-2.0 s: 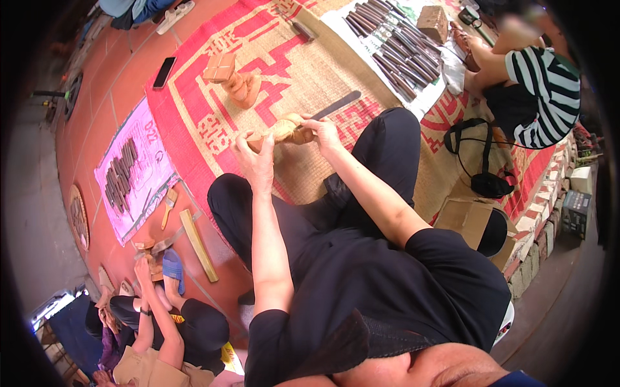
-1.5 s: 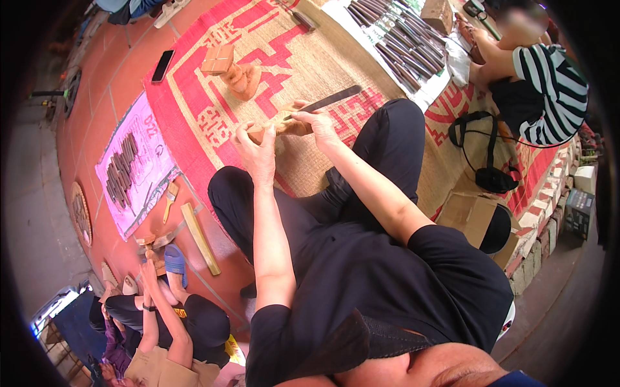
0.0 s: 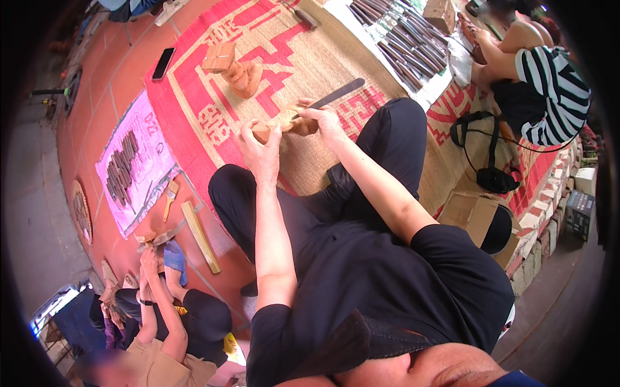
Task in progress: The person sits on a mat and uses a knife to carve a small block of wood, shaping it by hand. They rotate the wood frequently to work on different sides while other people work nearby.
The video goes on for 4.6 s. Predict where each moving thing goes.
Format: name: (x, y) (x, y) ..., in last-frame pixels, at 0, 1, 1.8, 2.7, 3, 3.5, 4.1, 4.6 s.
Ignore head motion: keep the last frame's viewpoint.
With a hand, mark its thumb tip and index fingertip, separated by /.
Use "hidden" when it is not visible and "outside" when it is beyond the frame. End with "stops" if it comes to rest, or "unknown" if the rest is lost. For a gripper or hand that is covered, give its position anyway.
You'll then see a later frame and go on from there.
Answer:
small carved wooden figurine: (285, 122) (286, 121) (283, 119) (305, 124) (304, 125) (300, 128) stops
long dark carving knife: (330, 98) (336, 96) (327, 102) (340, 89) (336, 89) (346, 94) (334, 95) (332, 95)
left hand: (279, 127)/(255, 121) (276, 127)/(254, 122) (273, 123)/(244, 111) (305, 135)/(271, 106) (304, 136)/(270, 110) (301, 141)/(269, 124) (303, 146)/(270, 129) (302, 146)/(270, 130)
right hand: (302, 112)/(300, 103) (306, 115)/(302, 105) (300, 117)/(296, 116) (315, 104)/(315, 106) (310, 108)/(311, 104) (318, 109)/(316, 105) (309, 117)/(305, 108) (308, 117)/(304, 107)

